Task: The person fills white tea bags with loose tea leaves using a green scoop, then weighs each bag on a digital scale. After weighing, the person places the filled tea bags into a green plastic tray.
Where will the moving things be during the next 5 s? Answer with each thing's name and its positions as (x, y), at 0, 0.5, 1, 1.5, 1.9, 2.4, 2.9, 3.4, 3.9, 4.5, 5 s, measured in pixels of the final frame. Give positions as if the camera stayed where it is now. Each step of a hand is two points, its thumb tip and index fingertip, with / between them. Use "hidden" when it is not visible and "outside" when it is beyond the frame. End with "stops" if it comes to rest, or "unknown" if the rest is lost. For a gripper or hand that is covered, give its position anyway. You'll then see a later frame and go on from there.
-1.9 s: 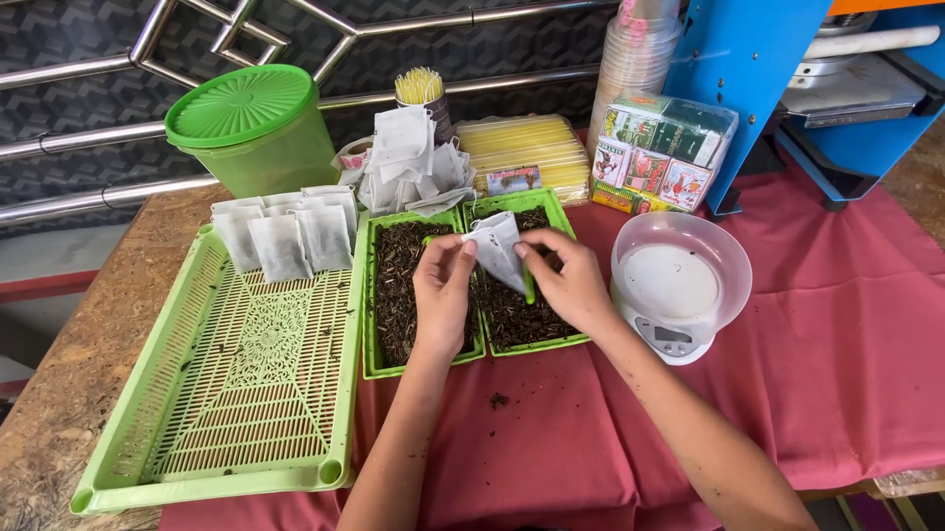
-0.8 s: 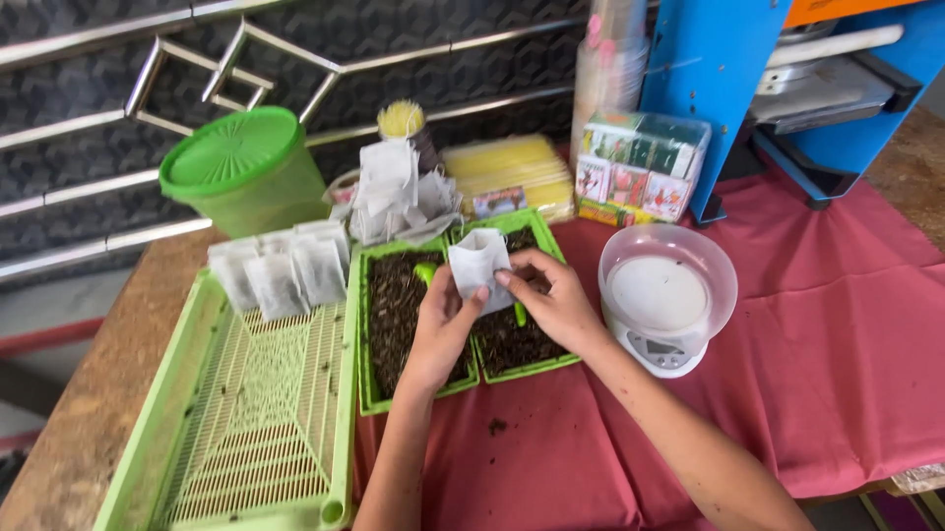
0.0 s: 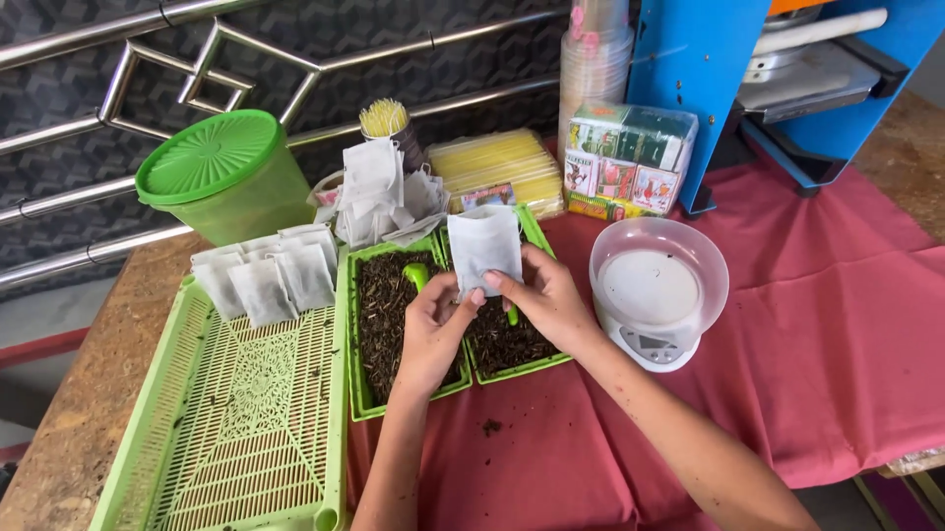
filled white tea bag: (486, 251) (481, 263) (456, 273) (462, 277) (459, 276) (468, 279) (597, 259) (653, 256) (647, 253) stops
left hand: (485, 291)/(482, 279) (480, 291)/(469, 272) (459, 286)/(452, 268) (465, 285)/(460, 268) (460, 284)/(455, 267) (471, 289)/(459, 269) (587, 258)/(581, 238) (630, 226)/(620, 239) (626, 227)/(620, 230) (537, 227)/(544, 215) (529, 237)/(536, 226)
right hand: (495, 273)/(497, 267) (488, 292)/(489, 280) (490, 323)/(508, 236) (689, 357)/(725, 316) (666, 356)/(705, 313) (669, 357)/(694, 316) (684, 272)/(679, 231) (672, 233)/(670, 233) (669, 230)/(666, 223) (782, 235)/(772, 235) (772, 242)/(761, 240)

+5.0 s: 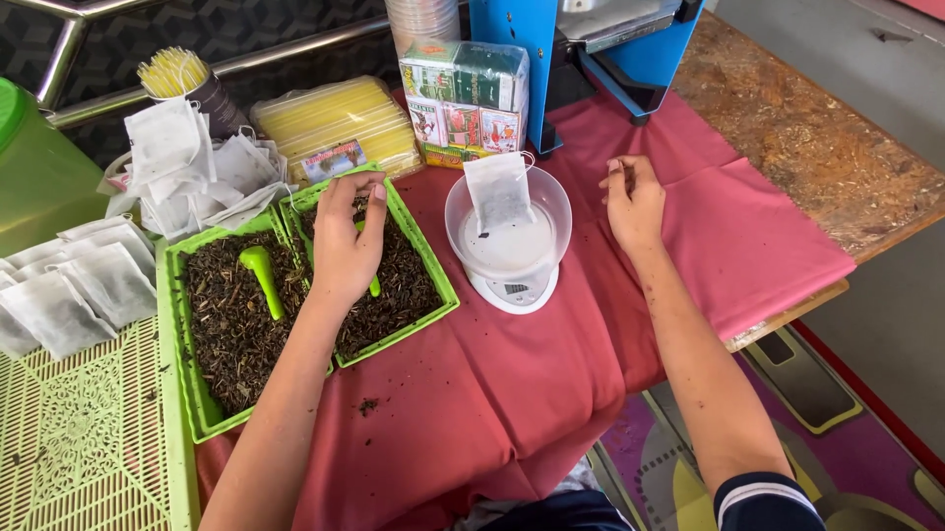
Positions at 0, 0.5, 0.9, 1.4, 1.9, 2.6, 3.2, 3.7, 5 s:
filled white tea bag: (499, 192) (497, 189) (491, 180) (194, 199) (223, 239) (228, 232) (241, 231) (250, 237) (265, 259)
left hand: (374, 191)/(383, 177) (464, 175)/(460, 161) (479, 175)/(470, 153) (238, 219)/(245, 212) (260, 264)/(271, 269) (249, 261)/(279, 284) (260, 274)/(268, 269) stops
right hand: (618, 166)/(609, 166) (512, 152)/(516, 145) (512, 150)/(507, 139) (268, 162)/(269, 160) (271, 245)/(285, 242) (277, 252)/(286, 270) (287, 260)/(292, 278) (278, 259)/(303, 267) (290, 264)/(286, 245)

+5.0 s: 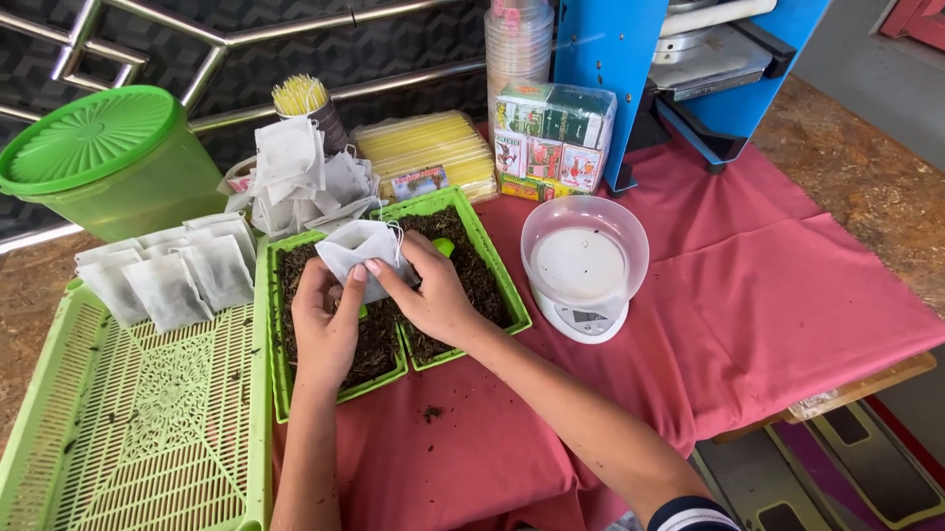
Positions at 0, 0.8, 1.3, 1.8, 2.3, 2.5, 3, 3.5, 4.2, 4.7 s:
filled white tea bag: (363, 255) (347, 237) (336, 230) (331, 224) (349, 231) (341, 243) (341, 253) (346, 235) (339, 241) (365, 248)
left hand: (356, 271)/(356, 273) (356, 270)/(351, 257) (349, 267)/(343, 258) (343, 268)/(348, 265) (359, 273)/(366, 269) (350, 269)/(359, 265) (347, 268)/(353, 268) (362, 268)/(363, 272) (352, 264)/(358, 273) (362, 269)/(369, 285)
right hand: (379, 264)/(376, 248) (372, 257)/(377, 248) (374, 255)/(374, 252) (371, 261)/(381, 274) (377, 254)/(383, 267) (372, 261)/(398, 278) (371, 261)/(377, 259) (375, 253)/(386, 259) (377, 269)/(379, 272) (397, 237)/(393, 238)

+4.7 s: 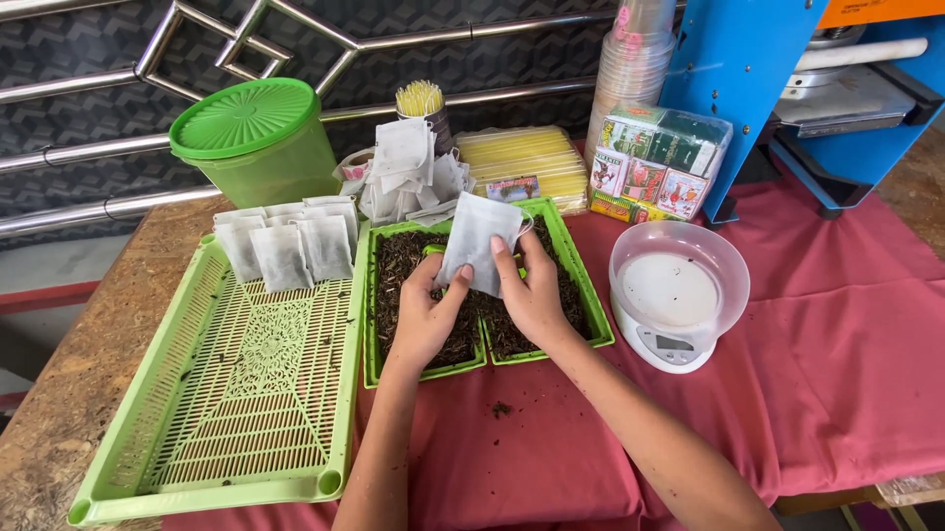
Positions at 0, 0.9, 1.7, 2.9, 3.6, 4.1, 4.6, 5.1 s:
filled white tea bag: (481, 240) (212, 297) (226, 268) (237, 274) stops
empty white tea bag: hidden hidden hidden (489, 221) (505, 265) (501, 259) (479, 238) (465, 267)
left hand: (462, 262)/(465, 278) (231, 320)/(224, 307) (247, 281)/(211, 259) (460, 214)/(462, 231) (500, 287)/(487, 280) (482, 274)/(482, 275) (475, 271)/(475, 271) (472, 270)/(471, 276)
right hand: (500, 237)/(493, 237) (255, 289)/(262, 280) (320, 211)/(328, 212) (544, 233)/(540, 232) (514, 264)/(515, 266) (520, 274)/(529, 260) (509, 283)/(500, 278) (498, 291)/(493, 275)

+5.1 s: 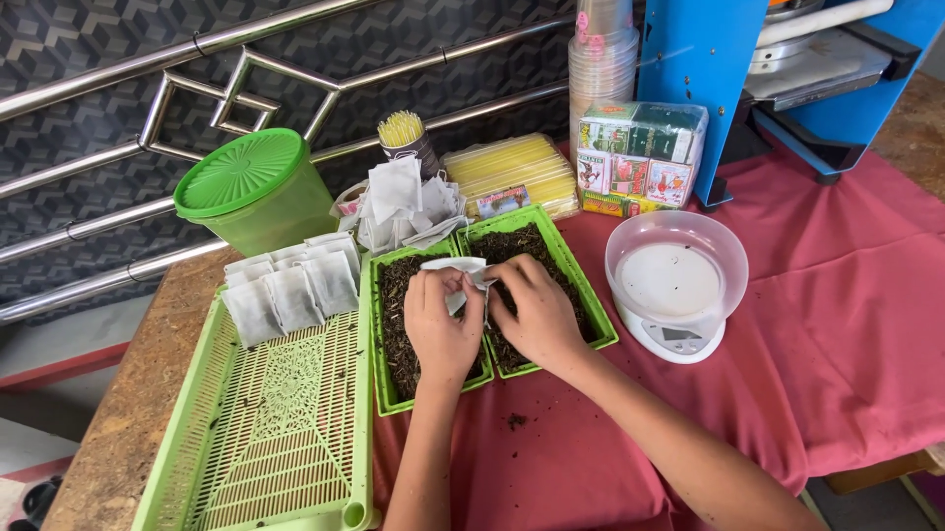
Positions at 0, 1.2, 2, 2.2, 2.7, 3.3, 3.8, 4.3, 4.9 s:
empty white tea bag: (458, 276) (486, 281) (484, 280) (480, 278) (483, 281) (483, 288) (483, 290) (479, 286) (506, 292)
left hand: (464, 278)/(464, 284) (492, 283)/(491, 268) (499, 289)/(486, 264) (491, 283)/(482, 259) (486, 293)/(487, 263) (486, 301)/(483, 252) (485, 304)/(487, 267) (481, 302)/(478, 261) (498, 287)/(498, 282)
right hand: (494, 295)/(487, 280) (511, 276)/(511, 295) (510, 268)/(503, 271) (510, 270)/(504, 262) (506, 286)/(485, 270) (500, 281)/(486, 278) (496, 291)/(498, 281) (508, 290)/(489, 277) (516, 281)/(514, 274)

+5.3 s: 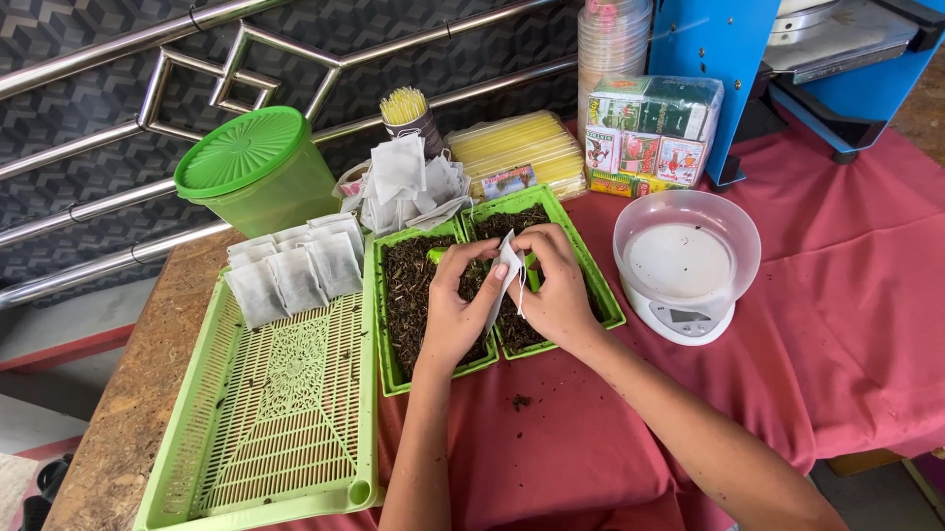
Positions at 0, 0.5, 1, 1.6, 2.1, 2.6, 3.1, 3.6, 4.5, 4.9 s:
empty white tea bag: (505, 273) (479, 278) (484, 273) (459, 254) (462, 251) (456, 250) (454, 249) (462, 255) (477, 263) (466, 263)
green plastic scoop: (532, 274) (532, 274) (532, 274) (532, 274) (525, 251) (510, 263) (536, 291) (551, 288) (538, 266) (542, 267)
left hand: (501, 265)/(498, 244) (460, 253)/(467, 245) (474, 254)/(468, 236) (439, 250)/(438, 235) (441, 250)/(442, 242) (433, 249)/(436, 240) (431, 249)/(434, 241) (439, 251)/(443, 241) (456, 255)/(458, 248) (442, 257)/(453, 250)
right hand: (507, 263)/(509, 255) (503, 272)/(502, 267) (505, 257)/(504, 260) (520, 256)/(549, 269) (536, 284)/(537, 267) (528, 231)/(524, 229) (521, 244)/(529, 252) (523, 245)/(522, 255) (517, 242)/(553, 256) (524, 253)/(550, 265)

